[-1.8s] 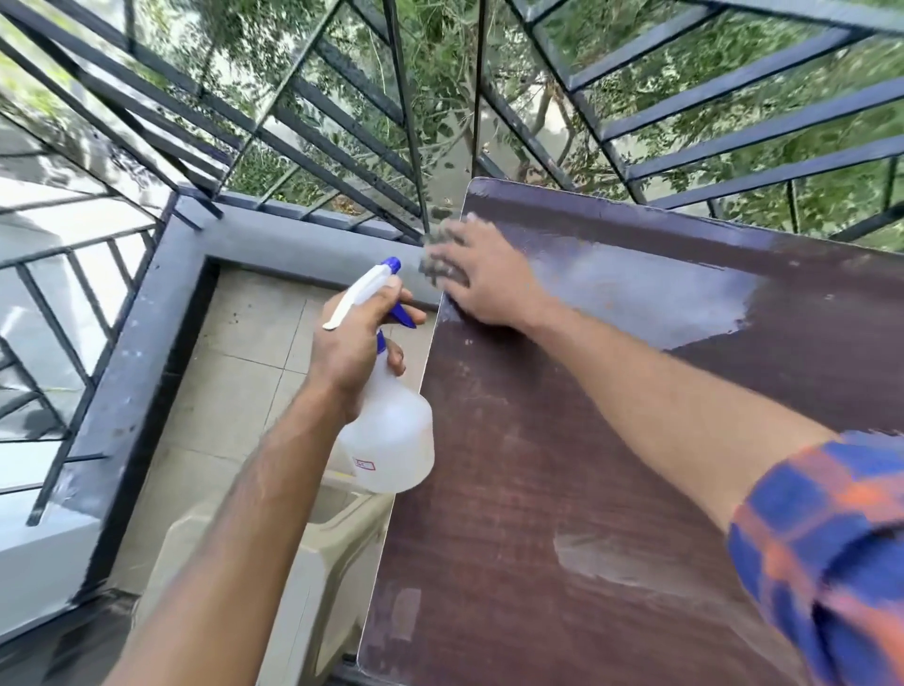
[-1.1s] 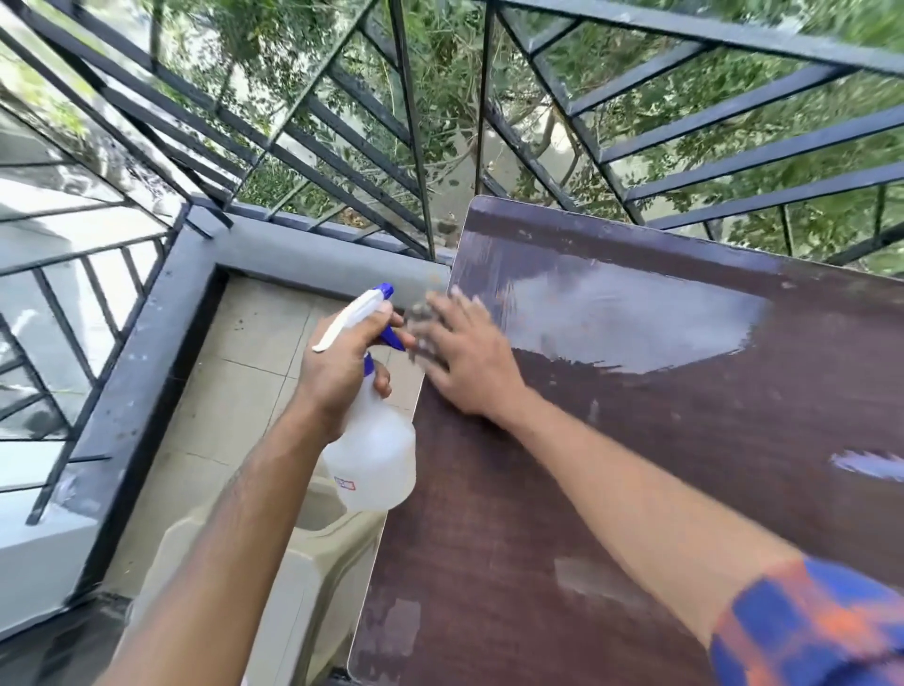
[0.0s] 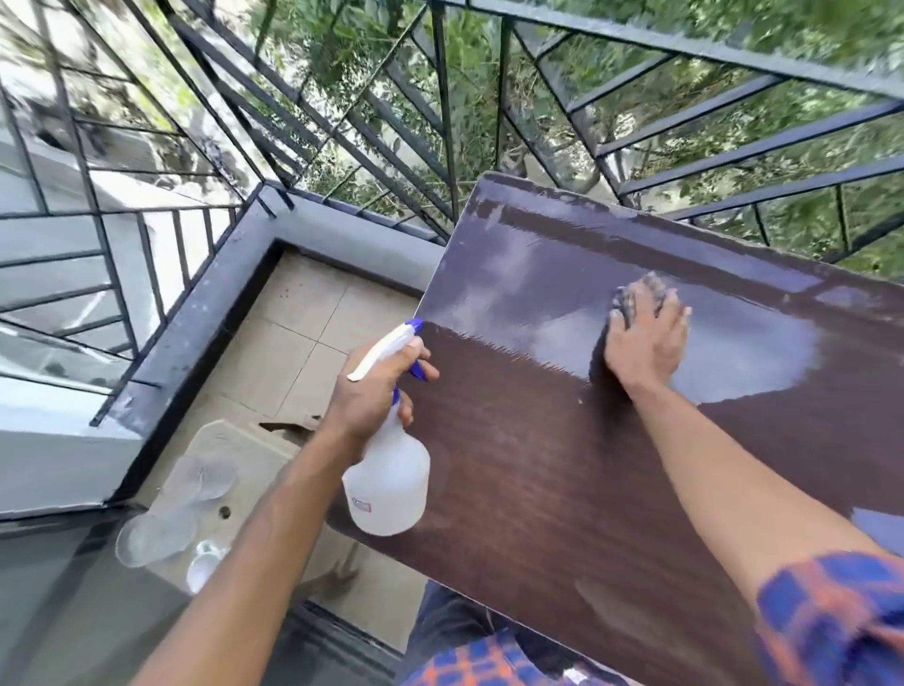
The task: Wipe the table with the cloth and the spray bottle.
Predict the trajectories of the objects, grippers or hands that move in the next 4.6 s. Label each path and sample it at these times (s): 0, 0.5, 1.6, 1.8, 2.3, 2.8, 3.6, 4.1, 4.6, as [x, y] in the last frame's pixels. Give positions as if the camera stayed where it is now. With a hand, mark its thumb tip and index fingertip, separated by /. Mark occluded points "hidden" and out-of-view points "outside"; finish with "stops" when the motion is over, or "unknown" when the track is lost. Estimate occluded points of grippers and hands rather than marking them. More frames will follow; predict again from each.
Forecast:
white spray bottle with blue nozzle: [386, 457] [428, 502] [368, 566] [311, 562] [226, 559] [236, 552] [324, 562] [345, 558] [391, 531]
grey-brown checked cloth: [636, 300] [642, 377] [424, 470] [434, 543] [440, 329] [330, 504] [640, 606] [527, 474] [432, 462]
left hand: [414, 343]/[424, 358] [461, 375]/[472, 391] [397, 439]/[409, 452] [345, 440]/[356, 453] [253, 445]/[268, 457] [271, 442]/[286, 452] [386, 468]/[394, 474] [410, 461]/[420, 466] [445, 424]/[450, 436]
right hand: [617, 312]/[640, 293] [640, 400]/[646, 371] [430, 515]/[418, 476] [444, 586]/[428, 545] [435, 347]/[444, 324] [331, 531]/[332, 507] [607, 613]/[650, 599] [516, 501]/[528, 468] [432, 484]/[431, 464]

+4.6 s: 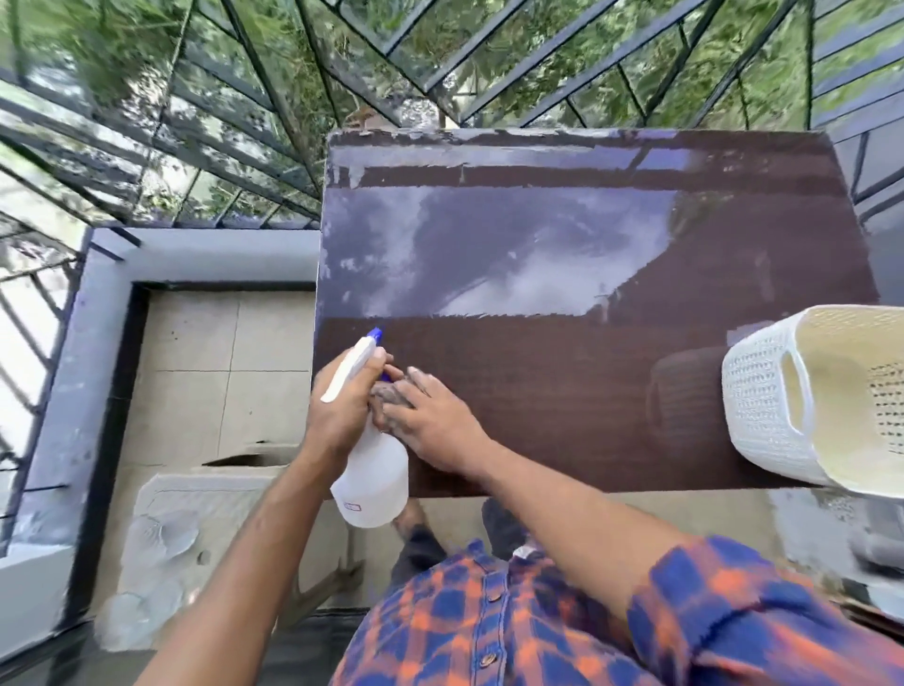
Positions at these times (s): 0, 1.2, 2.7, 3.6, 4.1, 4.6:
white spray bottle with blue nozzle: [369, 458] [423, 300] [387, 215] [352, 333] [443, 445] [440, 516]
grey-brown checked cloth: [386, 403] [479, 275] [508, 156] [383, 316] [636, 413] [733, 415]
left hand: [380, 351]/[389, 362] [424, 202]/[434, 216] [417, 118]/[426, 142] [391, 224]/[403, 248] [480, 334]/[483, 351] [484, 400]/[489, 411]
right hand: [392, 421]/[385, 407] [477, 288]/[475, 260] [489, 174]/[506, 146] [371, 356]/[364, 336] [625, 438]/[638, 409] [452, 498]/[428, 478]

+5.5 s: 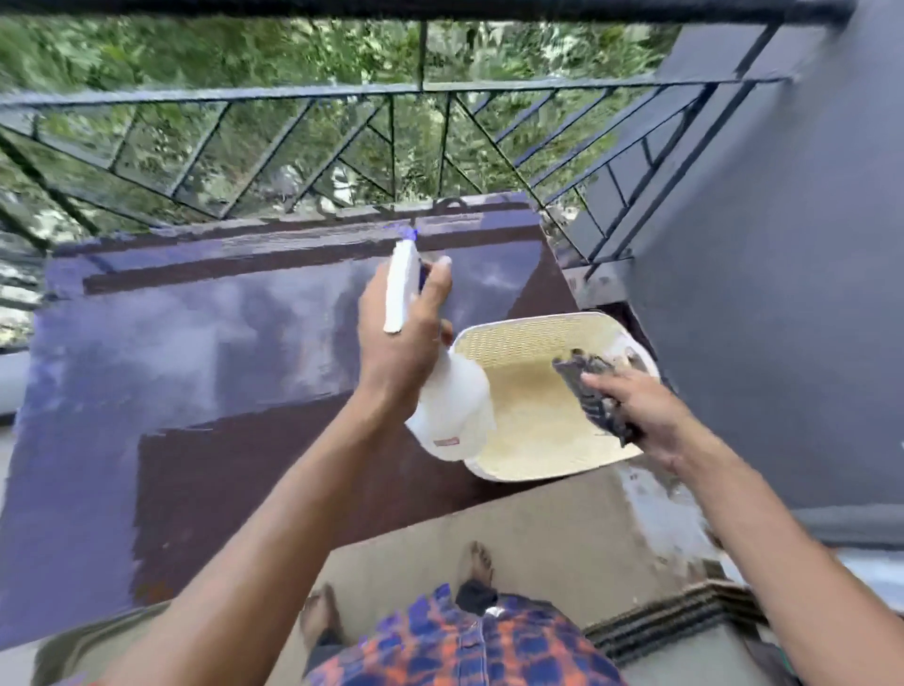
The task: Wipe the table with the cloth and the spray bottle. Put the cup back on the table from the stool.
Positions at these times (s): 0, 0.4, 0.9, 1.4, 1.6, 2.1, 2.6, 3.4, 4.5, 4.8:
white spray bottle with blue nozzle: [444, 385] [532, 385] [505, 402] [505, 402] [505, 402] hidden hidden hidden hidden hidden
grey-brown checked cloth: [596, 392] [533, 407] [539, 415] [569, 397] stops
clear drinking glass: outside outside outside outside outside outside outside outside [57, 352] [99, 302]
clear drinking glass: outside outside outside outside outside outside outside outside [195, 285] [218, 259]
left hand: [441, 263]/[435, 283] [564, 337]/[538, 332] [527, 402]/[499, 336] [249, 422]/[244, 409] [64, 567]/[54, 559] outside outside outside [82, 366]/[53, 332] [116, 309]/[96, 280]
right hand: [581, 385]/[566, 378] [544, 403]/[540, 385] [555, 382]/[557, 373] [359, 320]/[373, 319] [191, 409]/[212, 405] outside outside outside [170, 300]/[179, 240] [198, 269]/[209, 220]

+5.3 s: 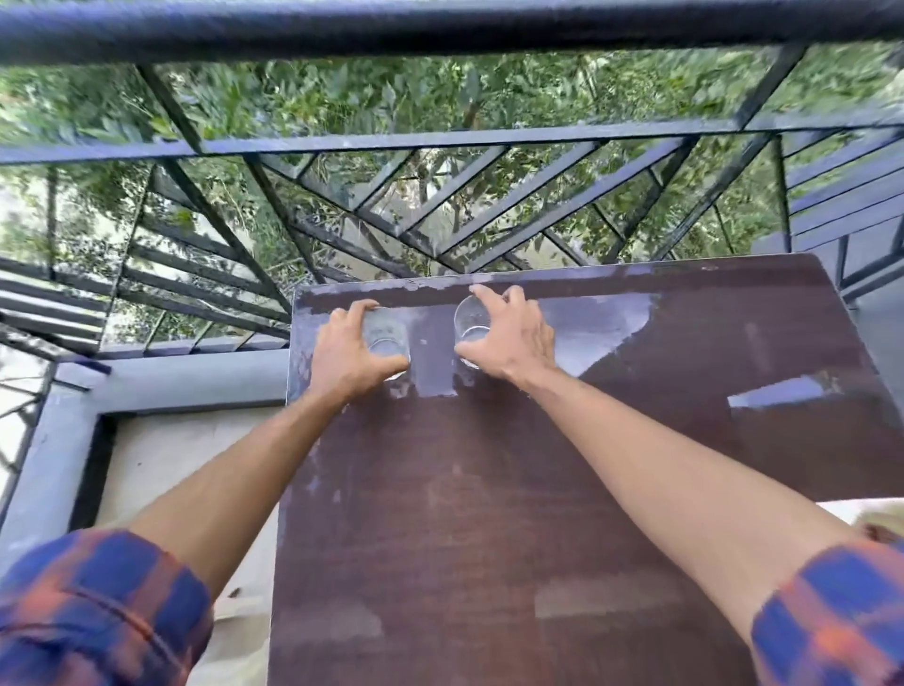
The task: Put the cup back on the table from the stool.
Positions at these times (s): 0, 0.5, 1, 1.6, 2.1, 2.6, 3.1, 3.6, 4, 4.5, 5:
small white cup: outside outside outside outside outside outside outside [585, 427] [581, 327] [574, 317] [583, 326]
left hand: [404, 357]/[376, 312] [396, 380]/[349, 320] outside outside outside outside outside [498, 542]/[469, 476] [555, 501]/[517, 410] [555, 504]/[515, 415] [570, 492]/[564, 483]
right hand: [461, 345]/[477, 288] [458, 342]/[491, 297] [400, 551]/[419, 543] outside outside outside outside/[142, 629] [558, 444]/[586, 401] [566, 343]/[583, 311] [555, 341]/[571, 286] [694, 311]/[691, 303]

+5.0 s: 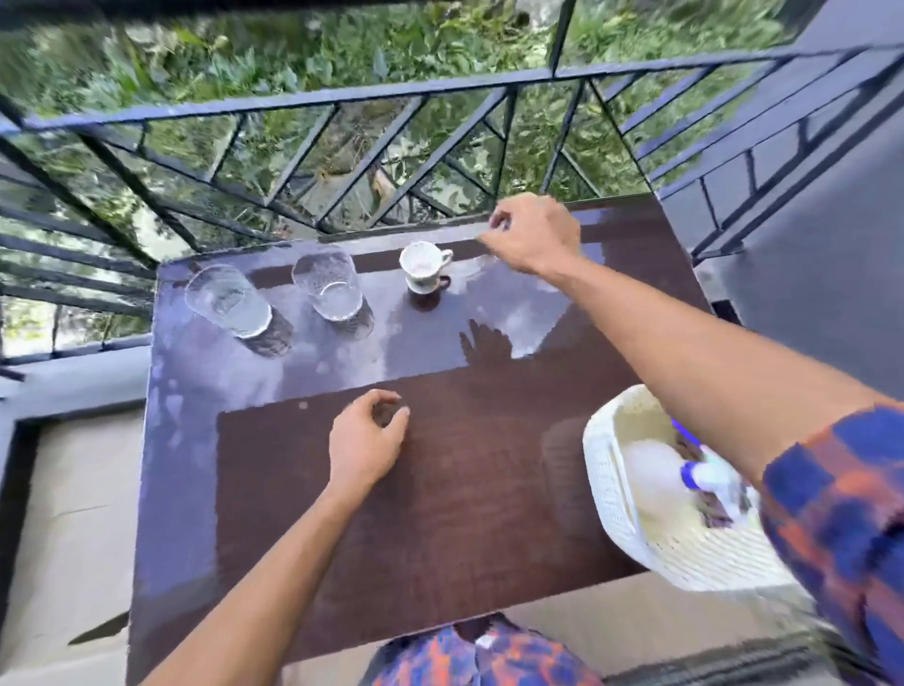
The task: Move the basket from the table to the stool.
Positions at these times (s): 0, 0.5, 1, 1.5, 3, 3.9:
cream plastic basket: [685, 492] [685, 492] [751, 481] [641, 474] outside outside
left hand: [403, 412]/[399, 405] [572, 468]/[545, 436] [665, 488]/[627, 442] [503, 509]/[520, 479] outside outside
right hand: [487, 236]/[493, 231] [772, 358]/[785, 350] [817, 442]/[823, 443] [712, 408]/[710, 397] outside outside

